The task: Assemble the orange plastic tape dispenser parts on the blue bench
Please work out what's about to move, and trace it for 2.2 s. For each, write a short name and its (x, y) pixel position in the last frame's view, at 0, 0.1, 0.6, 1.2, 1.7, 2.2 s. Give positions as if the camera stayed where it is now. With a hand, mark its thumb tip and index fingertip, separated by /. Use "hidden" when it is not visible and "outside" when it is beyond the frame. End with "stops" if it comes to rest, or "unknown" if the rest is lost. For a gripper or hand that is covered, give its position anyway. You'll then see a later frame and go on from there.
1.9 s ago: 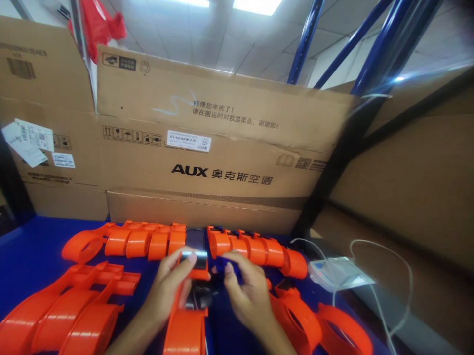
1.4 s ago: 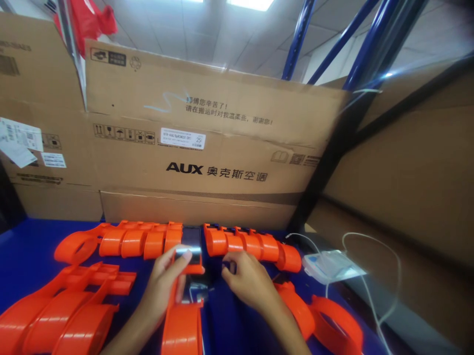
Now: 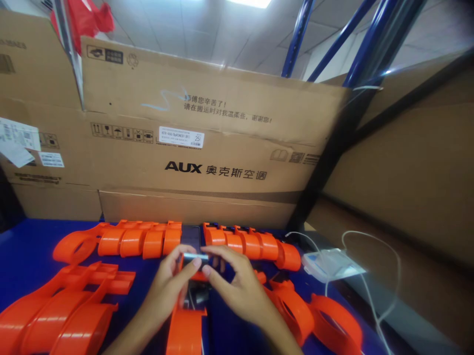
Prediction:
orange tape dispenser body: (185, 320) (185, 320) (152, 285) (160, 300) (187, 310) (194, 319)
black blade cover: (196, 261) (194, 260) (214, 249) (205, 286) hidden hidden
metal cutting blade: hidden hidden (173, 228) (181, 231) (199, 244) (208, 253)
left hand: (199, 257)/(198, 254) (197, 256)/(196, 257) (166, 232)/(162, 253) (173, 238)/(169, 260) (193, 255)/(193, 244) (202, 266)/(202, 248)
right hand: (207, 263)/(202, 250) (202, 267)/(196, 254) (215, 253)/(214, 243) (208, 292)/(203, 283) (211, 255)/(207, 249) (210, 253)/(209, 255)

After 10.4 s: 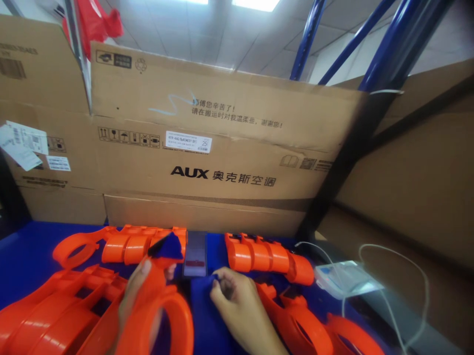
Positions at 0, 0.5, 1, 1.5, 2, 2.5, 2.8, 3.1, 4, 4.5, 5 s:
orange tape dispenser body: hidden hidden (167, 320) (192, 340) stops
black blade cover: hidden hidden (177, 251) (202, 287) (194, 279) (194, 284) (195, 286) (193, 287) (190, 286) (191, 285) (196, 280)
small blue clip: hidden hidden (191, 257) (196, 266) (202, 276) (209, 286) (210, 293) hidden hidden hidden (211, 286)
right hand: (215, 283)/(210, 289) (191, 346)/(183, 322) (207, 290)/(201, 285) (208, 304)/(197, 276) (210, 294)/(206, 267) (211, 301)/(206, 298) (211, 305)/(206, 297) (213, 307)/(203, 288) (217, 310)/(200, 278) (207, 306)/(203, 281) (212, 298)/(206, 289)

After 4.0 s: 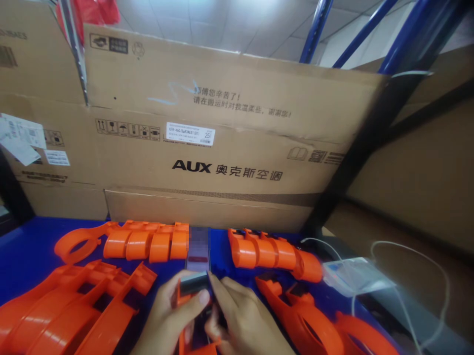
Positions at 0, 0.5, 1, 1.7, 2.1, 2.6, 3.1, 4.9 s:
orange tape dispenser body: (193, 340) (193, 344) (193, 344) (183, 344) (187, 347) (195, 347) (183, 338) (184, 343)
black blade cover: (193, 284) (195, 283) (199, 277) (189, 267) (194, 272) (201, 280) (216, 274) hidden
small blue clip: hidden hidden (215, 284) (246, 258) hidden hidden hidden hidden
metal cutting blade: hidden hidden hidden hidden hidden hidden (191, 262) (216, 266)
left hand: (208, 288)/(207, 281) (204, 282)/(206, 281) (202, 281)/(203, 277) (191, 267)/(188, 272) (198, 276)/(194, 279) (206, 284)/(204, 279) (193, 268)/(191, 274) (189, 271)/(189, 258)
right hand: (221, 308)/(204, 275) (211, 305)/(207, 279) (216, 296)/(210, 287) (244, 258)/(245, 268) (246, 274)/(244, 270) (220, 292)/(212, 271) (227, 280)/(220, 265) (229, 265)/(227, 272)

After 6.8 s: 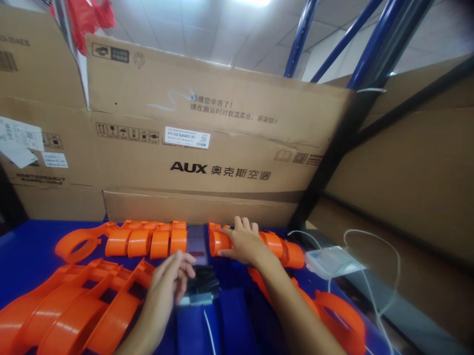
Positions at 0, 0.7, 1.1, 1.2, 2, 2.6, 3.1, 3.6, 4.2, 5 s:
orange tape dispenser body: hidden (238, 244) (249, 228) (244, 223) (186, 312) (189, 318) (159, 313) (172, 318) (187, 324) (187, 321)
black blade cover: hidden hidden (245, 193) (241, 187) (193, 242) (195, 248) (174, 239) (182, 248) (193, 260) (186, 255)
blue plastic guide plate: hidden hidden (245, 201) (241, 197) (195, 273) (197, 279) (197, 276) hidden hidden hidden
left hand: (182, 249)/(193, 259) (179, 253)/(188, 256) (186, 257)/(190, 257) (186, 257)/(189, 252) (184, 259)/(183, 247) (191, 259)/(192, 256) (167, 248)/(177, 254) unknown
right hand: (221, 251)/(221, 226) (249, 251)/(242, 232) (268, 236)/(255, 212) (265, 240)/(252, 211) (211, 265)/(205, 249) (209, 267)/(203, 281) (211, 269)/(203, 272) (206, 291)/(200, 286) (207, 277)/(203, 238) (207, 274)/(198, 245)

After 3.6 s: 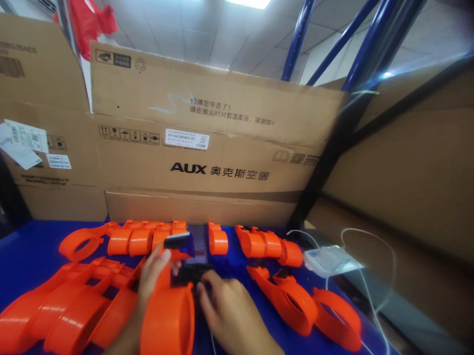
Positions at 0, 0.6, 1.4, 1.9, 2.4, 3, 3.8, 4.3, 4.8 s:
orange tape dispenser body: (173, 311) (188, 317) (188, 313) (191, 318) (195, 322) (180, 315) (186, 318) (168, 302) (175, 312)
black blade cover: (183, 246) (193, 258) (187, 253) (188, 259) (195, 264) (188, 255) (190, 261) (201, 256) (193, 279)
right hand: (205, 288)/(200, 283) (206, 274)/(203, 236) (207, 271)/(198, 243) (210, 274)/(201, 254) (210, 273)/(205, 263) (237, 245)/(237, 252) (207, 270)/(197, 254) (216, 259)/(212, 250) (195, 283)/(194, 275)

